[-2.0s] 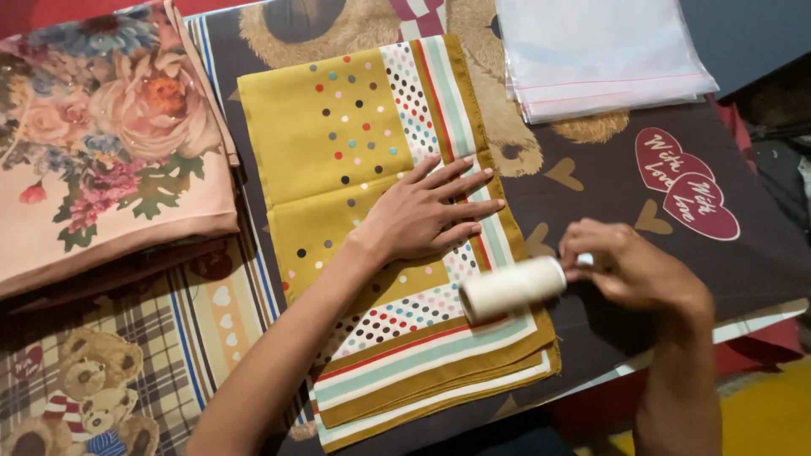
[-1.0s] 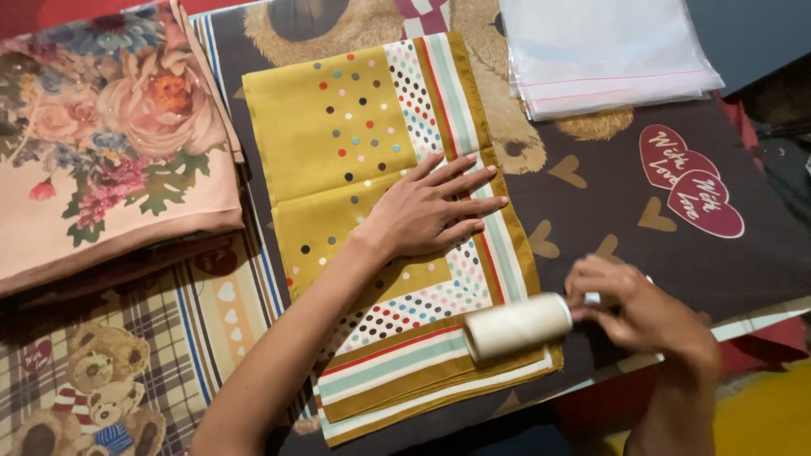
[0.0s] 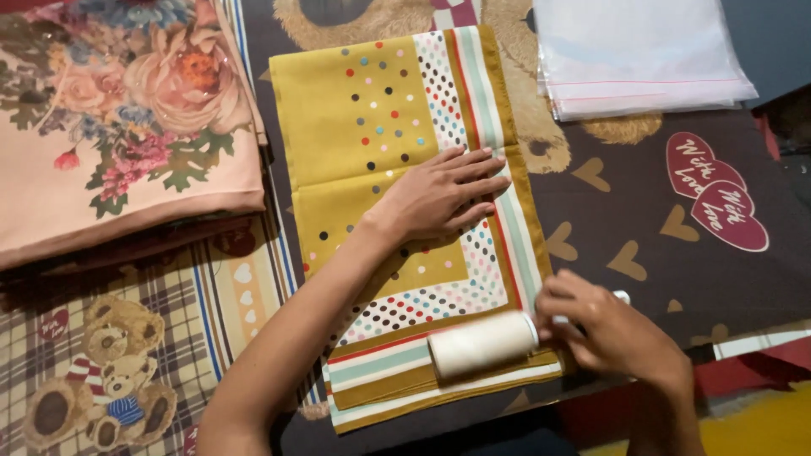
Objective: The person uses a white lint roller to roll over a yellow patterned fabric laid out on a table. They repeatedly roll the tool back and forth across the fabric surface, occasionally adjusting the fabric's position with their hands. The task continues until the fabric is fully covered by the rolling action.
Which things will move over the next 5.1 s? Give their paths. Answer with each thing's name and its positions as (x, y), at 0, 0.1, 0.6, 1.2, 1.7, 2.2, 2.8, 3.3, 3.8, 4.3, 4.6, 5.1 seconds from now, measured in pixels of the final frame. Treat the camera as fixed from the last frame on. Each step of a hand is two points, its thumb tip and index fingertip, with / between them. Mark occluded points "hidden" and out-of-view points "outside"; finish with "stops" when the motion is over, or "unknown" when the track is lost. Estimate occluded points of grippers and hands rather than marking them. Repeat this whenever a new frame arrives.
white lint roller: (493, 342) (493, 347) (486, 338) (468, 288) (471, 335) (470, 343) (478, 364) (476, 363) (466, 303) (458, 297) (457, 299) (468, 372)
right hand: (546, 336)/(539, 327) (550, 335)/(539, 327) (541, 330)/(535, 323) (525, 290)/(525, 300) (527, 332)/(520, 323) (521, 329)/(519, 325) (535, 335)/(523, 339) (533, 333)/(525, 337) (528, 297)/(515, 294) (514, 291)/(516, 299) (513, 294)/(515, 303) (520, 357)/(516, 354)

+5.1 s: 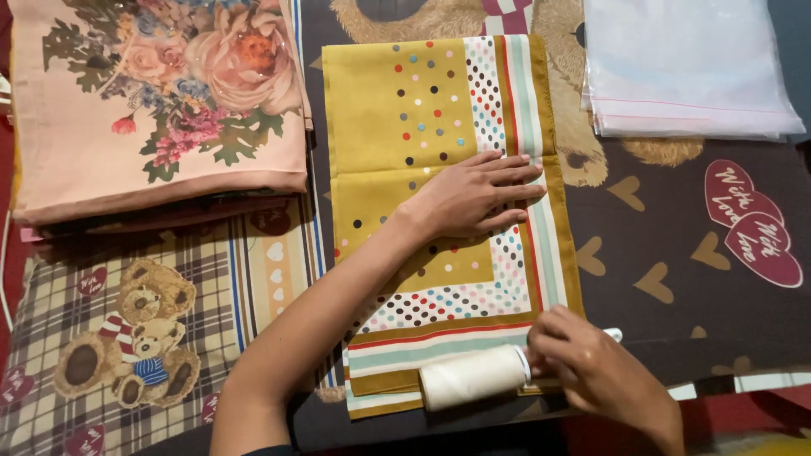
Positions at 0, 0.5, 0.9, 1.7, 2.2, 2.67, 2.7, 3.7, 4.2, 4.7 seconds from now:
white lint roller: (484, 375) (483, 354) (486, 347) (462, 313) (446, 350) (440, 360) (440, 364) (442, 352) (426, 296) (416, 297)
left hand: (525, 219)/(549, 188) (526, 219)/(549, 189) (526, 218)/(549, 189) (506, 198)/(530, 174) (471, 214)/(491, 170) (471, 216)/(491, 170) (471, 217)/(491, 170) (455, 195)/(476, 155) (449, 187)/(475, 158) (443, 168)/(468, 156)
right hand: (538, 365)/(534, 362) (544, 348)/(536, 346) (541, 346)/(541, 345) (527, 318)/(508, 301) (509, 344)/(495, 342) (498, 338)/(486, 337) (493, 344)/(486, 343) (501, 340)/(486, 333) (481, 307)/(473, 295) (468, 313)/(461, 304)

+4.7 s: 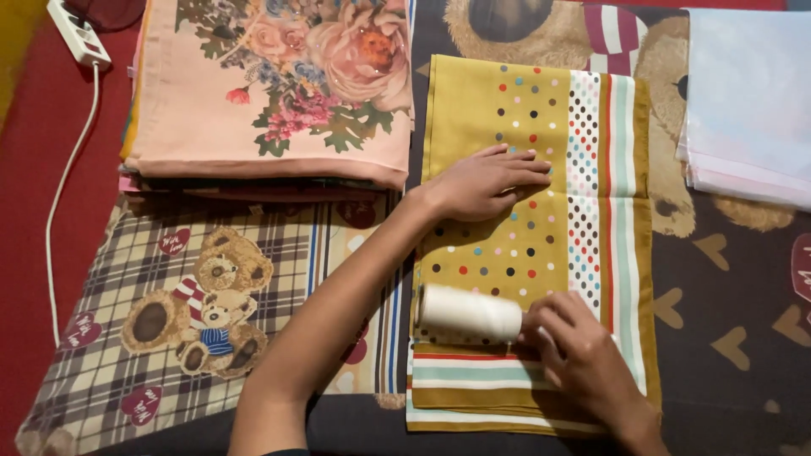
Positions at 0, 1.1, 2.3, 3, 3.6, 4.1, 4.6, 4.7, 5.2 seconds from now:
white lint roller: (480, 314) (708, 254) (707, 256) (706, 258) (706, 260) (669, 272) (464, 336) (464, 383) (459, 401)
left hand: (530, 191)/(553, 183) (503, 186)/(516, 139) (516, 184)/(531, 145) (516, 183)/(529, 146) (516, 184)/(529, 146) (522, 189)/(530, 145) (524, 212)/(532, 145) stops
right hand: (534, 340)/(529, 329) (732, 306)/(741, 298) (721, 302)/(744, 294) (719, 304)/(742, 296) (721, 309)/(741, 298) (700, 303)/(705, 300) (512, 346)/(510, 328) (519, 374)/(511, 373) (533, 401)/(511, 390)

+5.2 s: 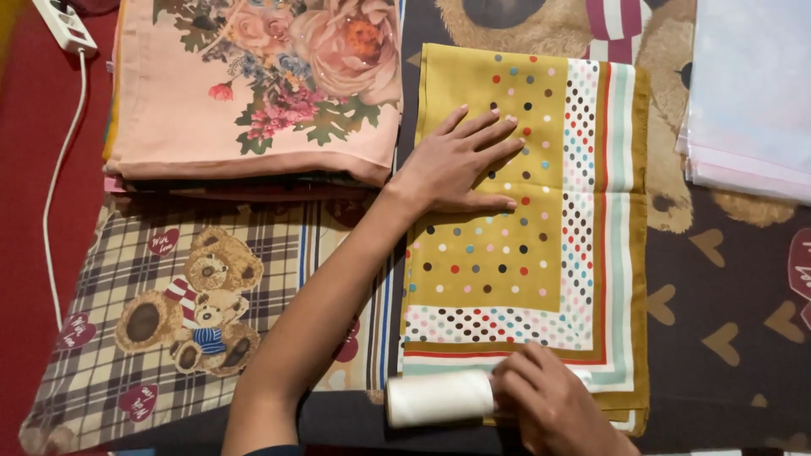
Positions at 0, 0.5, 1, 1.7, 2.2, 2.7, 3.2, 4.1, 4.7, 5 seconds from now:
white lint roller: (450, 396) (450, 420) (447, 405) (447, 423) (451, 390) (455, 375) (448, 396) (447, 335) (450, 286) (451, 285)
left hand: (515, 207)/(527, 138) (539, 214)/(561, 180) (538, 212)/(560, 183) (538, 215)/(559, 186) (537, 214)/(560, 184) (537, 214)/(559, 185) (525, 178)/(551, 166) (517, 200)/(538, 203) stops
right hand: (522, 397)/(501, 386) (502, 399)/(497, 400) (502, 394)/(501, 386) (500, 404)/(501, 411) (497, 399)/(501, 383) (518, 384)/(504, 370) (506, 393)/(497, 384) (499, 327)/(499, 331) (498, 296)/(500, 298) (508, 297)/(506, 298)

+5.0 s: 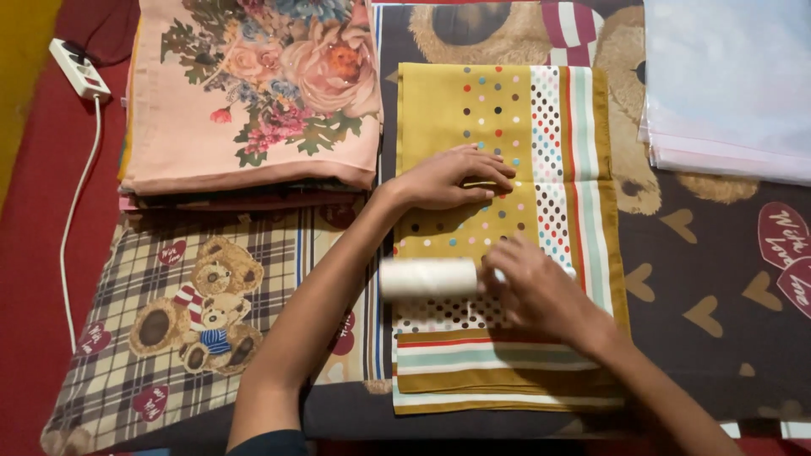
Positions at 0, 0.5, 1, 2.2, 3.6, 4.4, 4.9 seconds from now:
white lint roller: (438, 277) (431, 276) (433, 325) (479, 281) (488, 278) (492, 339) (494, 383)
left hand: (495, 198)/(513, 190) (494, 199)/(513, 189) (496, 200)/(513, 192) (519, 205)/(527, 192) (518, 211)/(540, 188) stops
right hand: (492, 284)/(490, 285) (475, 285)/(479, 285) (477, 331)/(476, 323) (526, 286)/(527, 288) (527, 283)/(538, 286) (537, 340)/(535, 338) (546, 373)/(542, 376)

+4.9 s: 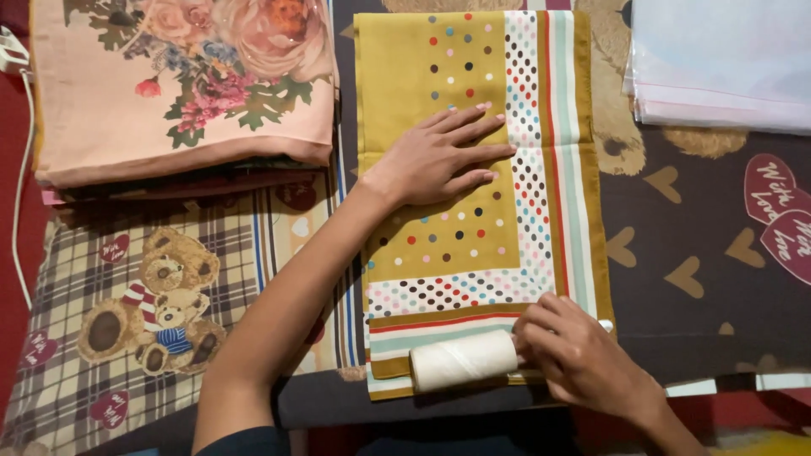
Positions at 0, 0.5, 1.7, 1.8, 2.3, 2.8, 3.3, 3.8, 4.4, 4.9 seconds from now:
white lint roller: (474, 360) (470, 361) (486, 362) (486, 370) (501, 341) (518, 351) (515, 317) (516, 359) (515, 336) (534, 337)
left hand: (494, 178)/(517, 148) (493, 177)/(517, 146) (494, 177)/(517, 146) (495, 176)/(518, 146) (497, 175)/(518, 144) (522, 217)/(554, 184) stops
right hand: (527, 347)/(523, 350) (513, 354)/(515, 351) (529, 358)/(528, 355) (533, 364)/(526, 351) (560, 334)/(550, 337) (573, 337)/(570, 347) (560, 327)/(558, 321) (568, 353)/(563, 352) (562, 338)/(559, 332) (584, 335)/(585, 333)

